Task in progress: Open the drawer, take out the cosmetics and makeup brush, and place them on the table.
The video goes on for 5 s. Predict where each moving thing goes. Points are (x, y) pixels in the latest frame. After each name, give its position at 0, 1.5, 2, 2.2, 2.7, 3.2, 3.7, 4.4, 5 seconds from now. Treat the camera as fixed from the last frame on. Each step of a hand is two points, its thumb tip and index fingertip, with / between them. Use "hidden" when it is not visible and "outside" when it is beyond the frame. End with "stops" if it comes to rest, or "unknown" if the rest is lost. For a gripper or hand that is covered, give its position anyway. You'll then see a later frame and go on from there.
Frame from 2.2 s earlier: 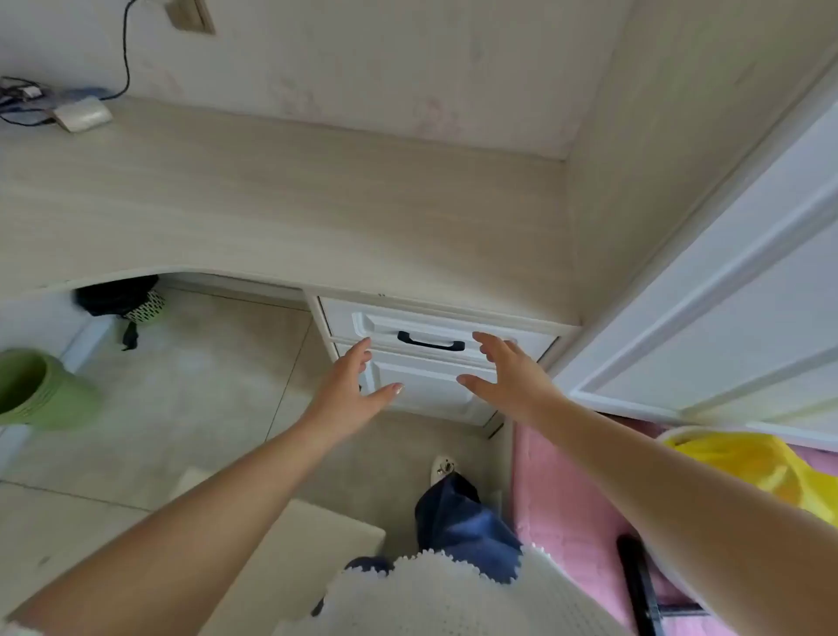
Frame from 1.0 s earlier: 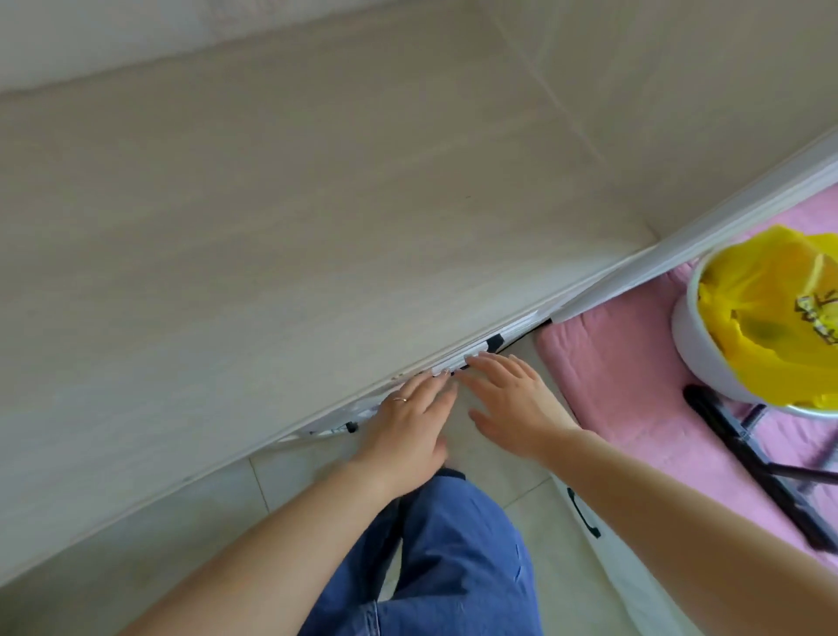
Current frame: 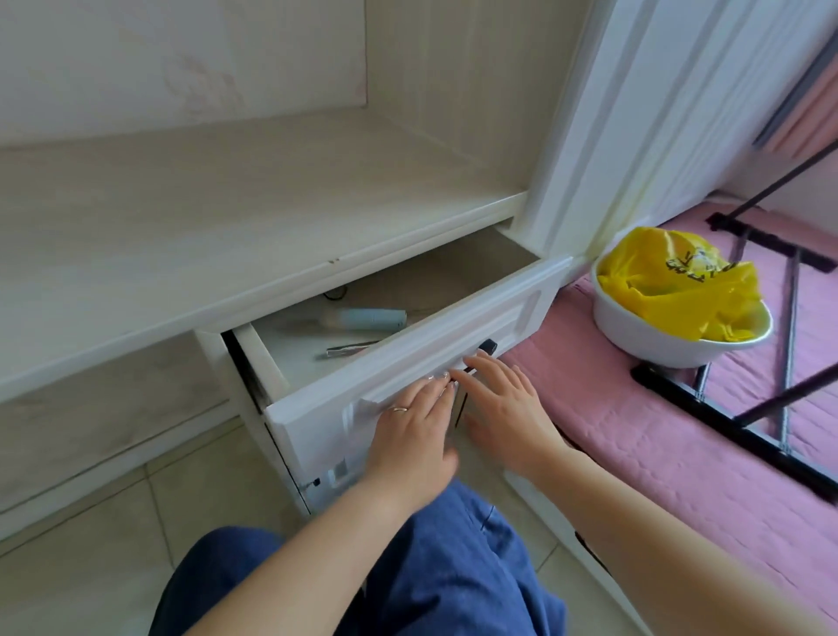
white drawer with black handle: (412, 348) (447, 405) (456, 404) stops
light blue cosmetic bottle: (367, 319) (367, 319) (367, 319) (367, 319) (426, 391) (431, 332) (242, 208) outside outside
small coral lip gloss tube: hidden (457, 444) (457, 444) (457, 444) (439, 434) (454, 381) (335, 250) outside outside
left hand: (450, 446)/(449, 386) (493, 493)/(467, 468) (473, 433)/(463, 412) (408, 378)/(419, 360) (409, 397)/(403, 382) (422, 356)/(410, 346) (239, 243)/(236, 224) outside outside
right hand: (472, 425)/(454, 376) (520, 451)/(522, 411) (512, 397)/(506, 380) (462, 406)/(445, 392) (460, 440)/(455, 426) (459, 386)/(465, 383) (350, 238)/(348, 256) outside outside

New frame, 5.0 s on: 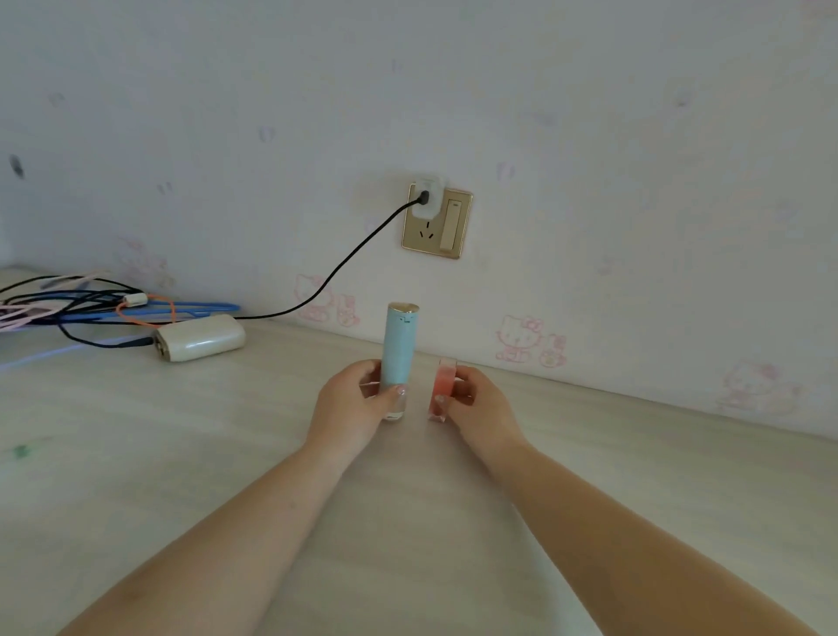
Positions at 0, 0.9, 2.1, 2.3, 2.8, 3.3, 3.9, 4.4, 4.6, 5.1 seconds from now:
silver makeup pen: hidden hidden hidden hidden hidden outside hidden (650, 558) (556, 463) (509, 414)
thin pink eyeshadow brush: hidden hidden hidden hidden hidden hidden hidden outside (715, 565) (577, 458)
left hand: (403, 388)/(397, 369) (397, 373)/(355, 333) unknown
right hand: (443, 398)/(439, 374) (456, 373)/(488, 350) unknown

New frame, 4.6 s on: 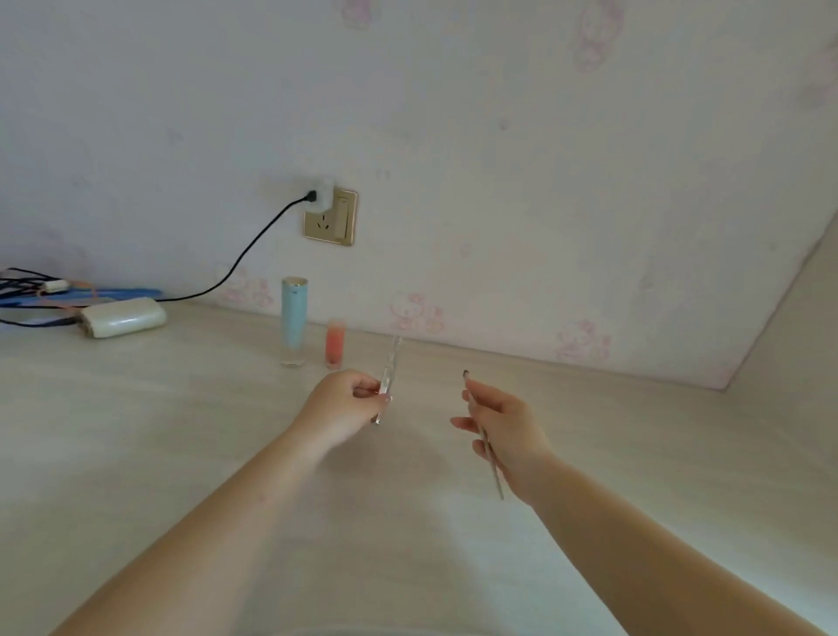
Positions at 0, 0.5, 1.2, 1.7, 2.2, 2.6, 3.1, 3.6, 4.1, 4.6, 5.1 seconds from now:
silver makeup pen: (388, 380) (380, 362) (374, 369) (379, 373) stops
thin pink eyeshadow brush: (483, 434) (433, 392) (420, 390) (426, 383) stops
black powder brush: outside outside outside outside outside outside outside outside outside (511, 404) (479, 381)
slim gold makeup pencil: hidden hidden hidden hidden hidden hidden outside outside outside (589, 432) (513, 394)
left hand: (386, 398)/(388, 395) (375, 378)/(374, 372) (377, 367)/(365, 363) (409, 351)/(416, 345) (801, 596)/(815, 591) outside outside outside (814, 623)/(820, 619) (503, 398)/(497, 392) (478, 392)/(485, 377)
right hand: (473, 400)/(463, 380) (429, 368)/(427, 360) (416, 368)/(413, 361) (478, 367)/(478, 358) outside outside outside outside outside (564, 428)/(561, 420) (503, 392)/(499, 380)

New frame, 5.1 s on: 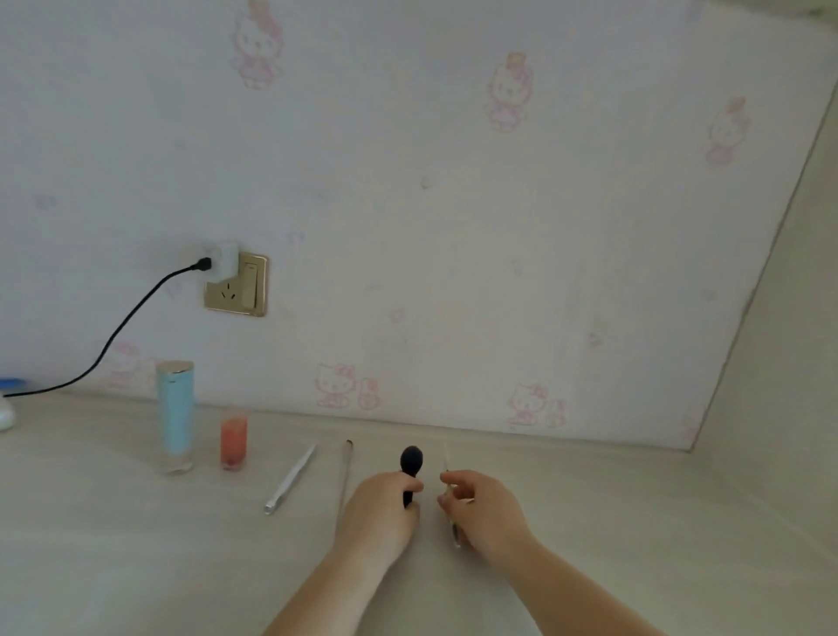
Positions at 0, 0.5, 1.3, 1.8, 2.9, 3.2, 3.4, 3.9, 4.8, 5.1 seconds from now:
slim gold makeup pencil: (450, 496) (448, 510) (431, 485) stops
left hand: (412, 491)/(421, 468) (425, 484)/(422, 485) (502, 547)/(491, 510) unknown
right hand: (442, 488)/(439, 471) (438, 489)/(435, 481) (564, 551)/(558, 513) outside unknown

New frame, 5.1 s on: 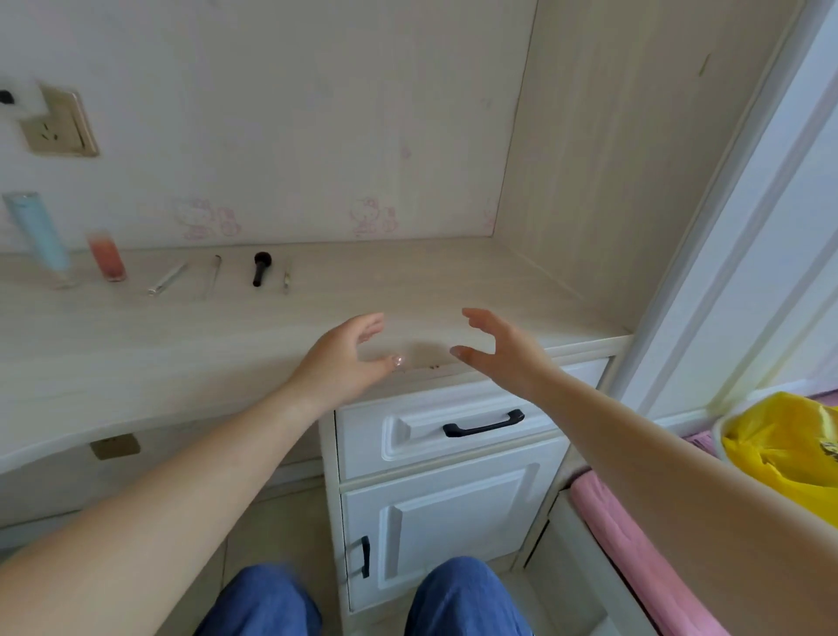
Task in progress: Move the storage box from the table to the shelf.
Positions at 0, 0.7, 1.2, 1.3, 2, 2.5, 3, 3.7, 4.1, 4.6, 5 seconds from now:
clear storage box with blue latches: hidden hidden hidden hidden hidden hidden hidden hidden outside (271, 235) (400, 239)
clear lid with blue handle: hidden hidden hidden hidden hidden hidden hidden hidden outside (261, 185) (398, 202)
left hand: (401, 358)/(383, 311) (194, 297)/(192, 275) outside outside unknown
right hand: (450, 346)/(461, 305) (248, 274)/(251, 252) outside outside unknown

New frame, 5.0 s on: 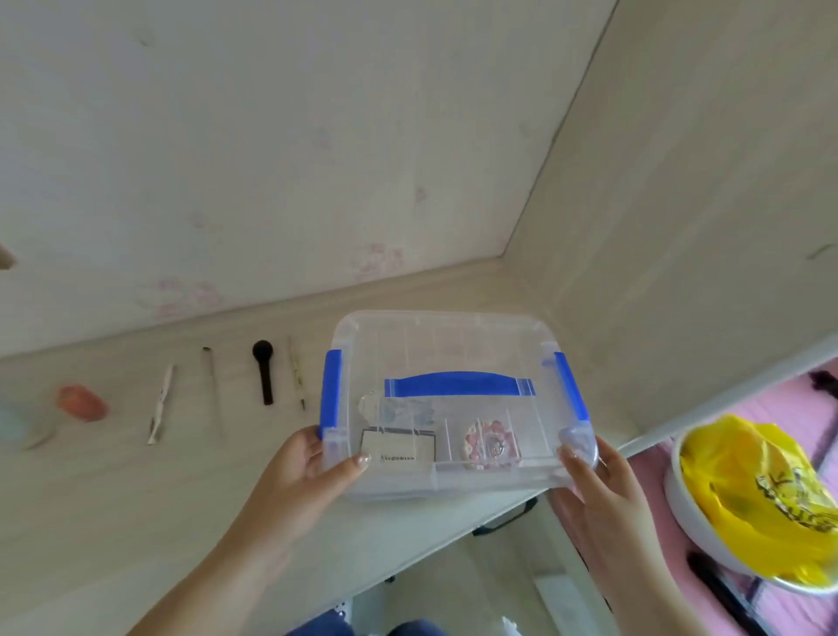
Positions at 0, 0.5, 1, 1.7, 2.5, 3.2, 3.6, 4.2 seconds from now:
clear storage box with blue latches: (452, 412) (493, 347) (503, 346) stops
clear lid with blue handle: (454, 386) (495, 325) (502, 327) (498, 332) (532, 315) (469, 227) (452, 258) (450, 279)
left hand: (371, 459)/(354, 426) (463, 389)/(431, 372) (443, 342)/(419, 342) (406, 366)/(406, 396) (502, 403)/(449, 338) (397, 214)/(369, 235) (387, 240)/(361, 261) (387, 278)/(362, 286)
right hand: (559, 451)/(563, 429) (584, 352)/(580, 339) (591, 314)/(585, 306) (590, 310)/(588, 330) (605, 369)/(613, 301) (524, 209)/(526, 191) (496, 224)/(501, 226) (488, 248)/(492, 244)

